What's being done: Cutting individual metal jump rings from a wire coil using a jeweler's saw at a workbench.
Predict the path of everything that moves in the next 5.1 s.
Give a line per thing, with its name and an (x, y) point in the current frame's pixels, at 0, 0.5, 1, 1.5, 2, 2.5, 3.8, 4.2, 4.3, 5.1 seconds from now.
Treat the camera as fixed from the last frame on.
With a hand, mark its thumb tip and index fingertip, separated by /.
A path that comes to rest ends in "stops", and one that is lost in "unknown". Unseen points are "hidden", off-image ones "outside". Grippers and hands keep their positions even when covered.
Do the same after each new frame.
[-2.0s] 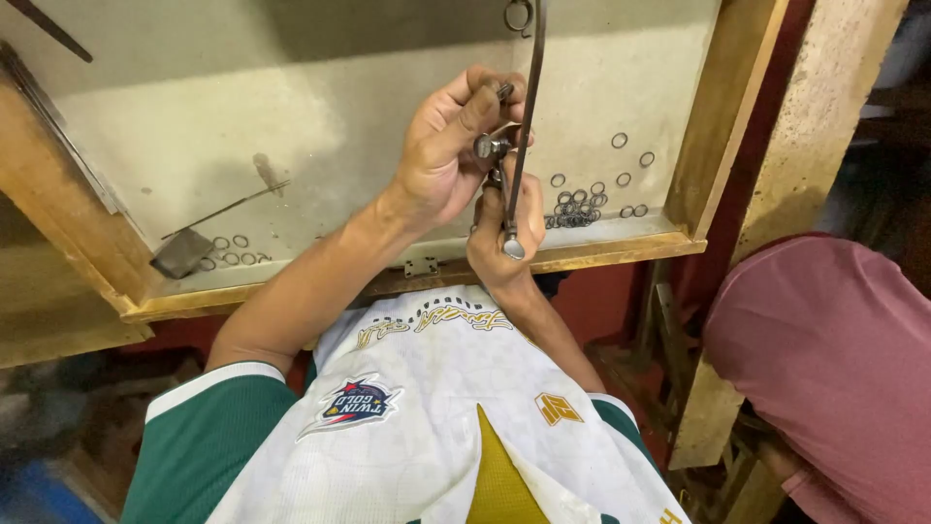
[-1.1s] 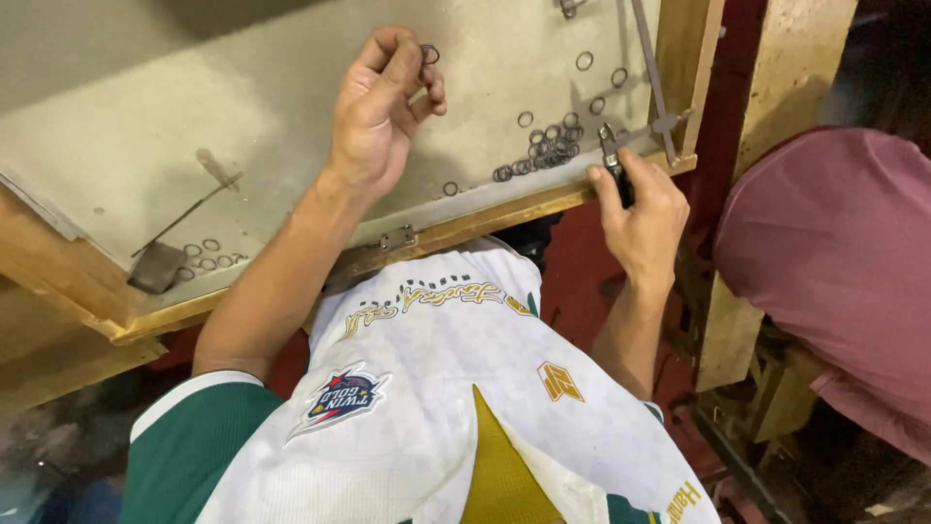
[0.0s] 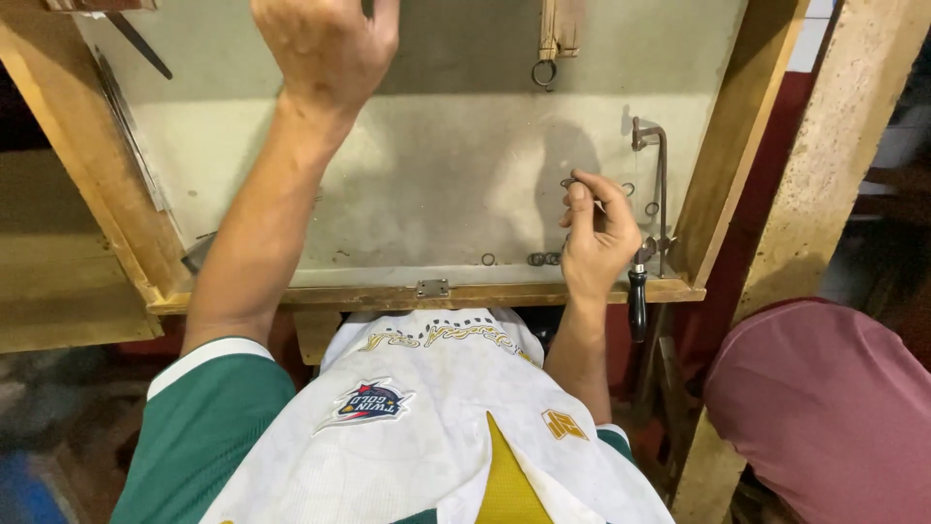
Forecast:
small dark metal ring: (569, 182) (559, 180) (557, 178) (565, 220) hidden hidden (567, 218) hidden hidden hidden
short dark wire coil: hidden (544, 162) (552, 189) (557, 224) (555, 233) (554, 237) (553, 198) (552, 160) (552, 151) (549, 83)
right hand: (578, 185)/(577, 176) (571, 176)/(577, 177) (541, 185)/(577, 169) (571, 205)/(572, 203) (572, 212)/(567, 215) (576, 211)/(564, 219) (562, 208)/(581, 196) (589, 205)/(593, 173) (572, 162)/(584, 140) (542, 94)/(572, 76)

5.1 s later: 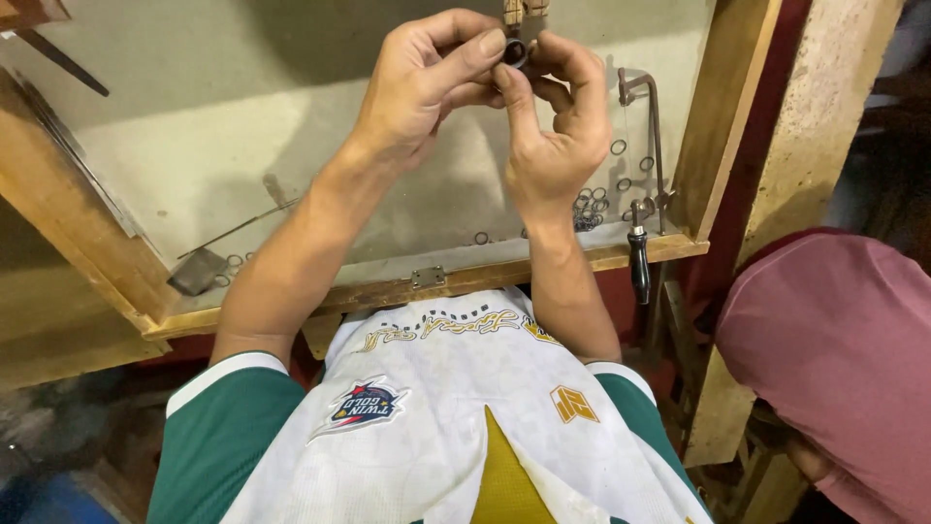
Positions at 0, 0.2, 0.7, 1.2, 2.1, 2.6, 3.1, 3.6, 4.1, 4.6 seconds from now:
jeweler's saw with black handle: (650, 178) (650, 178) (650, 178) (650, 178) (650, 178) (650, 178) (656, 165) (636, 123) (593, 84) (592, 93)
short dark wire coil: (514, 52) (512, 48) (510, 44) (510, 38) stops
left hand: (496, 40)/(509, 43) (495, 40)/(501, 53) (491, 39)/(500, 53) (489, 32)/(503, 40) (487, 26)/(505, 35) (492, 22)/(512, 34) (493, 22)/(512, 30) (479, 20)/(505, 32) (481, 26)/(505, 34) (489, 30)/(508, 33)
right hand: (507, 66)/(537, 41) (506, 60)/(530, 42) (505, 56)/(527, 34) (506, 51)/(528, 28) (503, 59)/(540, 28) (629, 212)/(662, 204) (616, 210)/(636, 223) (575, 162)/(593, 111) (544, 115)/(553, 80) (540, 117)/(556, 80)

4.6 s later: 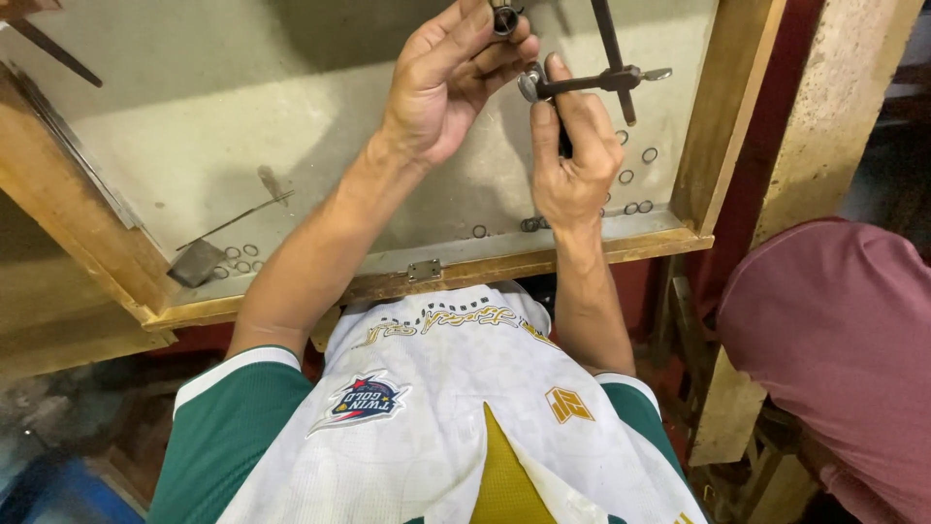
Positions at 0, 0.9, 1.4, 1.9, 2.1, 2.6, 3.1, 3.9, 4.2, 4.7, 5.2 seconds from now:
jeweler's saw with black handle: (589, 82) (545, 117) (520, 111) (522, 111) (523, 113) (520, 113) (526, 96) (526, 130) (519, 120) (527, 123) (523, 82)
right hand: (540, 107)/(558, 69) (505, 147)/(528, 105) (510, 155)/(521, 112) (507, 158)/(505, 136) (508, 159)/(515, 123) (504, 162)/(503, 142) (507, 141)/(508, 106) (507, 169)/(504, 147) (505, 164)/(515, 128) (507, 162)/(509, 140) (505, 133)/(499, 123)

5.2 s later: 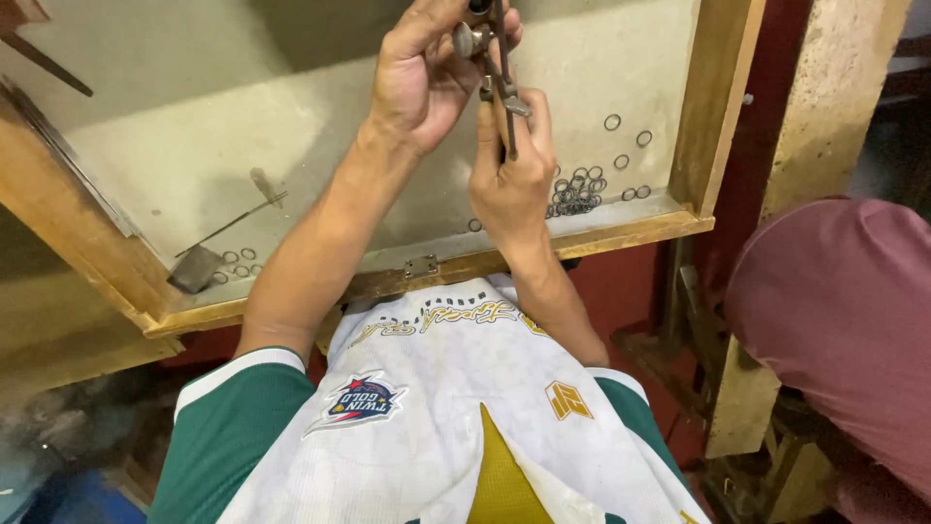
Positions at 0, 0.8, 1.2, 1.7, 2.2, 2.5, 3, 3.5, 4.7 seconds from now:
jeweler's saw with black handle: (499, 70) (500, 76) (508, 143) (472, 163) (653, 151) (630, 146) stops
short dark wire coil: (479, 6) (475, 5) (483, 61) (474, 107) (476, 99) (484, 147) hidden hidden hidden
small dark metal ring: hidden hidden hidden hidden hidden hidden (534, 127) (509, 138) (499, 147)
left hand: (461, 2)/outside (460, 1)/outside (467, 66)/(474, 40) (461, 114)/(468, 105) (456, 94)/(465, 108) (517, 156)/(507, 147) unknown
right hand: (487, 125)/(481, 115) (489, 123)/(488, 86) (489, 184)/(505, 147) (484, 206)/(495, 182) (614, 222)/(637, 205) (602, 192)/(629, 177) (538, 134)/(544, 122) (516, 134)/(512, 117) (496, 168)/(508, 137)

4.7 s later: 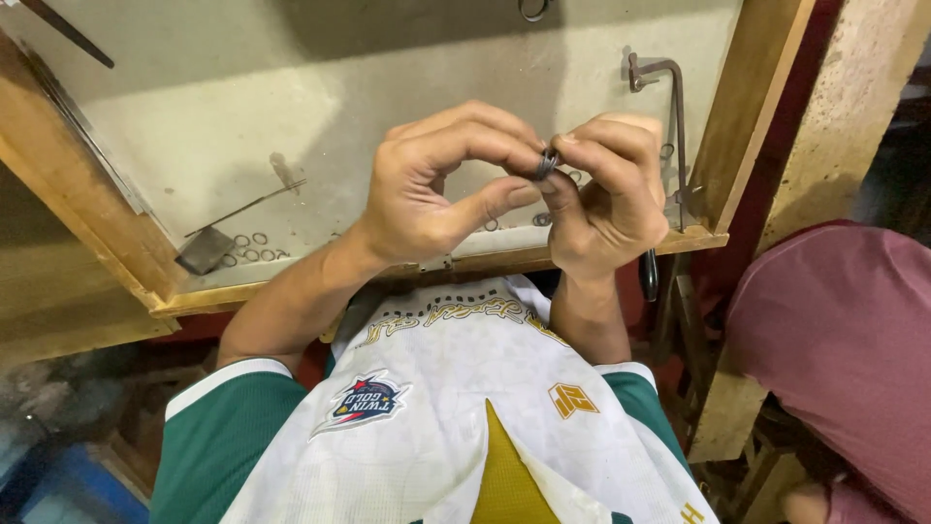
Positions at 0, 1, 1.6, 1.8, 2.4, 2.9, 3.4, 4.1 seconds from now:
small dark metal ring: (553, 153) (553, 197) hidden hidden hidden hidden hidden hidden
short dark wire coil: (544, 166) (546, 210) (545, 223) (545, 226) (540, 216) (537, 187) (513, 224) (510, 194)
left hand: (538, 190)/(536, 168) (530, 215)/(542, 204) (527, 236)/(537, 218) (531, 238)/(540, 218) (530, 231)/(538, 213) (526, 198)/(528, 191) (491, 229)/(502, 221) (496, 203)/(503, 193)
right hand: (549, 174)/(562, 143) (564, 185)/(561, 181) (549, 211)/(559, 197) (558, 208)/(559, 201) (553, 197)/(554, 190) (547, 199)/(549, 167) (518, 217)/(536, 220) (501, 202)/(527, 191)

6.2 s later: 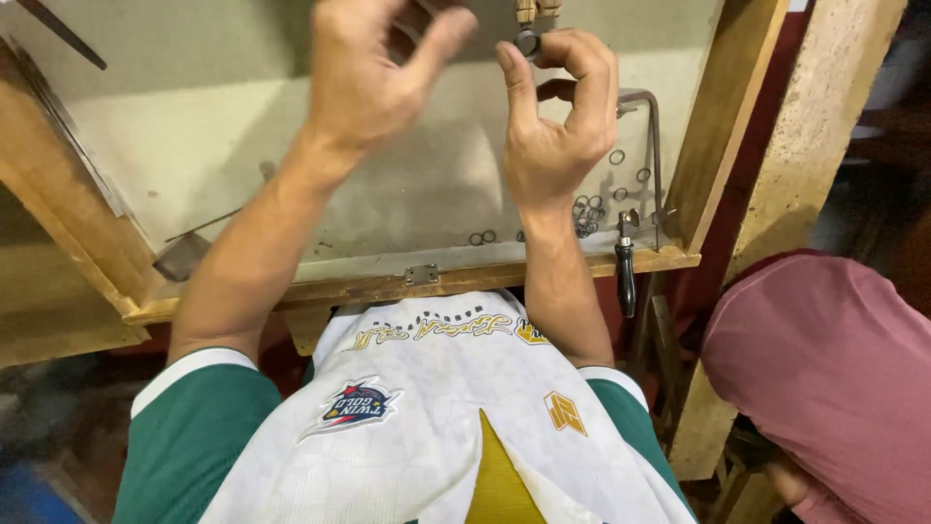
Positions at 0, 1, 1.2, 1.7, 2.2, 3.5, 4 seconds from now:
jeweler's saw with black handle: (646, 196) (646, 196) (646, 196) (646, 196) (646, 196) (679, 169) (590, 98)
left hand: (485, 34)/(483, 20) (506, 27)/(526, 39) (505, 26)/(524, 37) (503, 23)/(510, 41) (504, 23)/(508, 33) (498, 21)/(526, 25) (495, 19)/(523, 28)
right hand: (509, 49)/(541, 48) (516, 61)/(544, 41) (517, 60)/(543, 40) (519, 53)/(543, 33) (516, 46)/(544, 33) (614, 239)/(613, 215) (546, 132)/(569, 95)

